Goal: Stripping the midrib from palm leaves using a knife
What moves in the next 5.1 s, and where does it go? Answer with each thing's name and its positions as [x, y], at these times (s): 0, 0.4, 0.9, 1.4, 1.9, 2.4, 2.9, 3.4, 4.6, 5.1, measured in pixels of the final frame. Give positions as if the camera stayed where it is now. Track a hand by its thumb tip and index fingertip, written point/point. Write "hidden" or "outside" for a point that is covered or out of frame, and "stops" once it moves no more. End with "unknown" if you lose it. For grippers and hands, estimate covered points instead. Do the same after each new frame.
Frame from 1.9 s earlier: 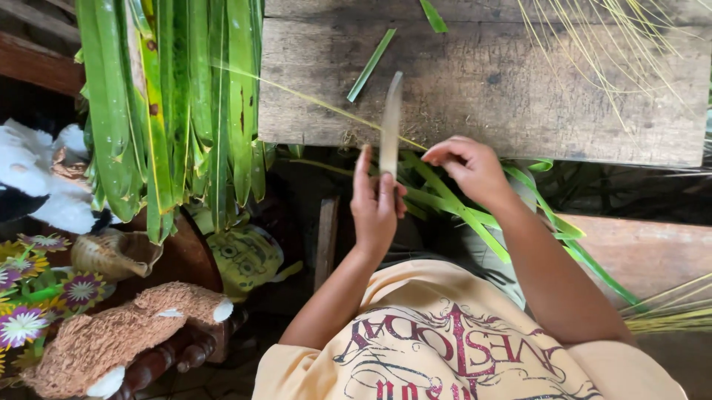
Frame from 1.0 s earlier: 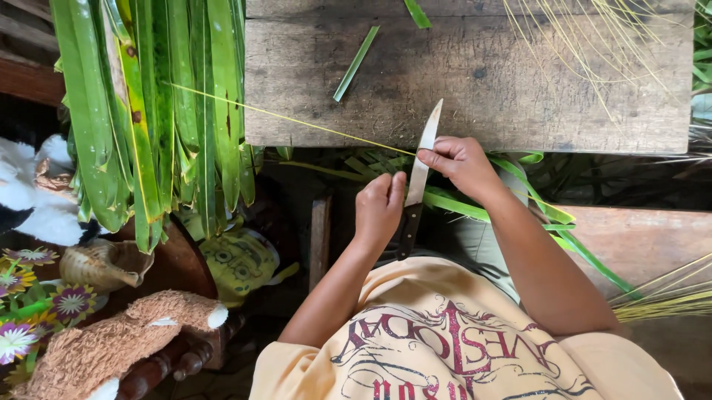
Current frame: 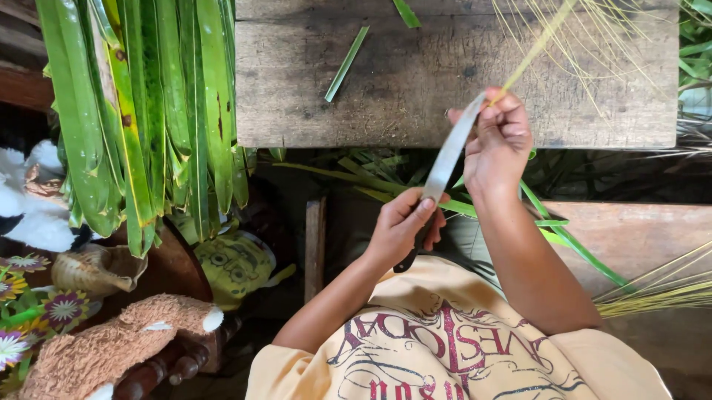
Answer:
black-handled kitchen knife: [439, 180] [395, 160] [383, 150] [398, 152] [370, 141] [397, 147] [378, 142] [376, 137] [403, 160] [378, 138]
thin yellow palm leaf midrib: [512, 80] [493, 136] [459, 169] [446, 187] [477, 206] [480, 191] [516, 208] [525, 207] [521, 220] [528, 213]
left hand: [432, 201]/[446, 198] [400, 174]/[398, 154] [388, 161]/[387, 147] [401, 167]/[396, 145] [374, 156]/[368, 132] [396, 167]/[390, 137] [378, 162]/[353, 126] [373, 161]/[354, 127] [399, 174]/[384, 142] [377, 165]/[352, 132]
right hand: [489, 106]/[491, 92] [492, 137]/[494, 134] [439, 175]/[425, 179] [407, 166]/[403, 160] [422, 163]/[415, 163] [406, 153]/[401, 150] [419, 164]/[413, 161] [433, 167]/[426, 162] [429, 163]/[422, 159] [431, 170]/[425, 166]

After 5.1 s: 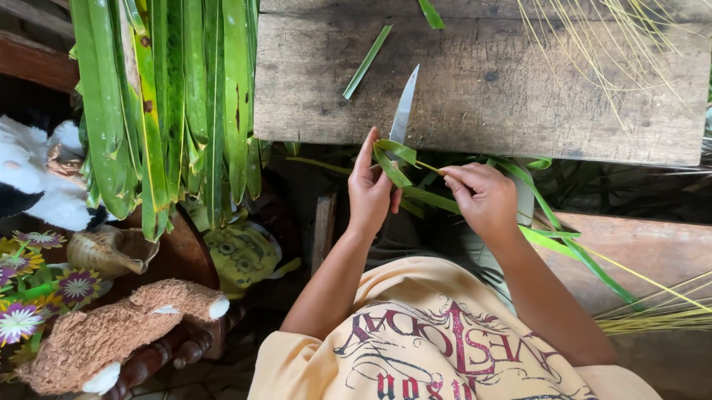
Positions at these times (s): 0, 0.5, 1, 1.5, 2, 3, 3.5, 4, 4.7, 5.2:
black-handled kitchen knife: [396, 139] [398, 146] [406, 159] [421, 158] [453, 182] [426, 168] [391, 154] [430, 176] [407, 162] [439, 182]
thin yellow palm leaf midrib: [545, 224] [551, 208] [571, 213] [517, 221] [504, 201] [521, 213] [531, 214] [518, 209] [523, 210] [517, 209]
left hand: [393, 166]/[370, 132] [395, 168]/[388, 143] [398, 177]/[401, 150] [418, 174]/[415, 146] [450, 191]/[448, 152] [423, 175]/[419, 147] [397, 161]/[387, 134] [432, 181]/[421, 146] [410, 166]/[400, 141] [438, 186]/[431, 155]
right hand: [448, 174]/[443, 170] [461, 175]/[456, 171] [480, 170]/[473, 166] [456, 178]/[448, 173] stops

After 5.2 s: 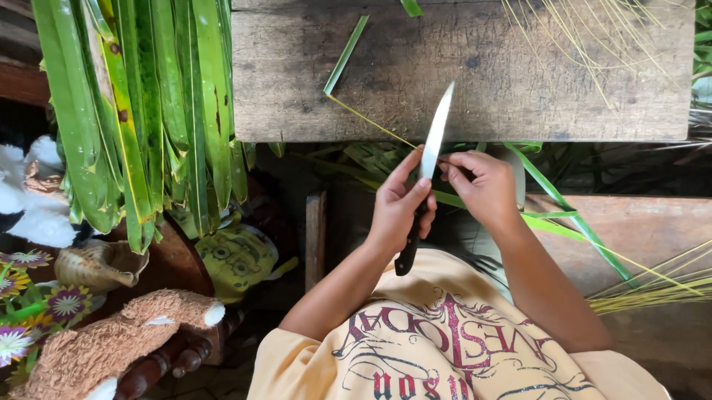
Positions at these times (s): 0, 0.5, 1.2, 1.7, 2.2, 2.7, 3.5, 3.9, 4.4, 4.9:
black-handled kitchen knife: [426, 174] [419, 170] [402, 159] [399, 158] [357, 143] [444, 178] [399, 157] [386, 156] [380, 143] [381, 137]
thin yellow palm leaf midrib: [506, 197] [507, 204] [519, 199] [527, 198] [543, 196] [539, 195] [562, 201] [561, 194] [567, 188] [566, 181]
left hand: [425, 179]/[416, 147] [416, 174]/[408, 145] [404, 166]/[395, 138] [404, 166]/[394, 139] [361, 148]/[347, 124] [444, 186]/[434, 148] [404, 162]/[393, 134] [390, 159]/[376, 135] [384, 147]/[369, 121] [384, 142]/[366, 112]
right hand: [446, 165]/[439, 162] [447, 169]/[440, 167] [447, 166]/[440, 164] [443, 162]/[438, 158] [460, 166]/[455, 162] [455, 164]/[453, 162] [467, 166]/[465, 162] [466, 168]/[464, 164] [466, 160]/[465, 156] [467, 153]/[467, 148]

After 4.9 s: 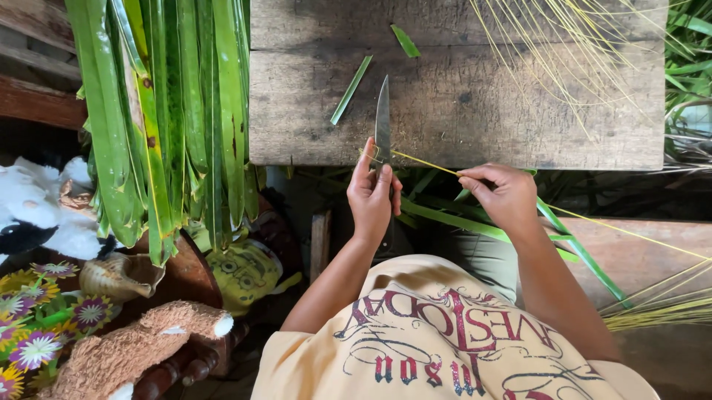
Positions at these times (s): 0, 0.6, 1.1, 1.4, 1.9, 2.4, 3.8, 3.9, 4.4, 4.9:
black-handled kitchen knife: [383, 163] [419, 176] [413, 165] [438, 180] [430, 179] [429, 180] [404, 168] [430, 185] [423, 184] [395, 162]
thin yellow palm leaf midrib: [551, 207] [534, 206] [496, 186] [484, 181] [486, 186] [476, 176] [479, 184] [473, 181] [477, 184] [485, 184]
left hand: [386, 168]/[370, 141] [417, 180]/[406, 148] [413, 172]/[401, 139] [437, 185]/[433, 153] [426, 179]/[423, 155] [429, 184]/[422, 151] [404, 173]/[393, 141] [429, 187]/[419, 152] [421, 183]/[412, 152] [398, 166]/[386, 134]
right hand: [461, 179]/[461, 175] [444, 172]/[445, 164] [451, 173]/[448, 170] [449, 170]/[448, 170] [450, 171]/[446, 169] [452, 166]/[447, 162] [452, 171]/[446, 168] [450, 171]/[443, 168] [449, 169]/[443, 163] [454, 169]/[447, 162]

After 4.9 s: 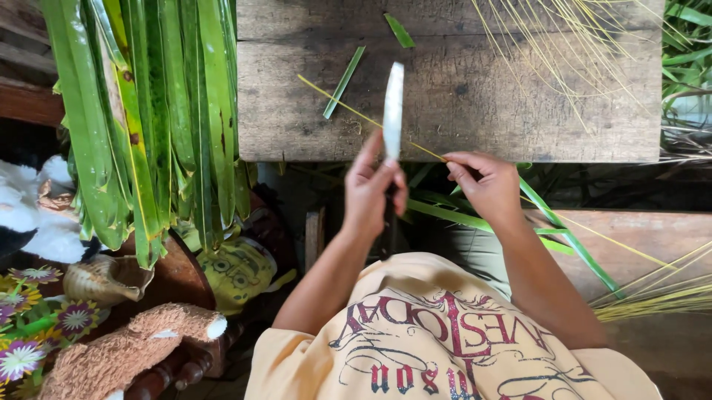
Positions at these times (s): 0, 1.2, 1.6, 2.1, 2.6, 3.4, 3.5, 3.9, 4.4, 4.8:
black-handled kitchen knife: [392, 159] [386, 161] [416, 176] [390, 161] [370, 151] [418, 175] [418, 165] [406, 144] [409, 172] [405, 178]
thin yellow palm leaf midrib: [484, 180] [490, 182] [483, 183] [483, 183] [494, 177] [453, 96] [437, 83] [369, 83] [331, 90] [317, 100]
left hand: [395, 163]/[382, 130] [387, 162]/[376, 136] [415, 177]/[405, 148] [397, 165]/[383, 136] [369, 167]/[365, 135] [406, 182]/[429, 169] [412, 174]/[421, 173] [406, 157]/[411, 139] [410, 180]/[404, 146] [407, 184]/[402, 150]
right hand: [452, 165]/[445, 159] [451, 168]/[445, 164] [447, 166]/[441, 162] [449, 167]/[442, 162] [454, 168]/[448, 162] [432, 158]/[423, 154] [429, 141]/[423, 144] [444, 141]/[439, 135] [426, 167]/[420, 165] [425, 176]/[419, 172]

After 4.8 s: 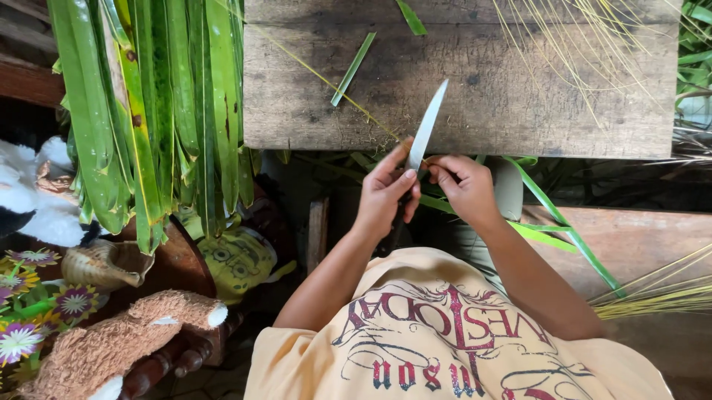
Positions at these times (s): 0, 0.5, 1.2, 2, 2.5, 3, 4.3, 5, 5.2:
black-handled kitchen knife: [413, 167] [398, 154] [404, 163] [416, 171] [419, 175] [404, 163] [390, 153] [393, 154] [414, 167]
thin yellow palm leaf midrib: [325, 83] [326, 89] [310, 89] [311, 86] [329, 72] [325, 77] [325, 94] [326, 100] [330, 90]
left hand: [415, 173]/[410, 137] [397, 159]/[390, 133] [405, 170]/[397, 143] [414, 176]/[408, 148] [419, 178]/[411, 140] [403, 169]/[393, 131] [394, 161]/[386, 127] [396, 160]/[389, 127] [412, 170]/[408, 137]

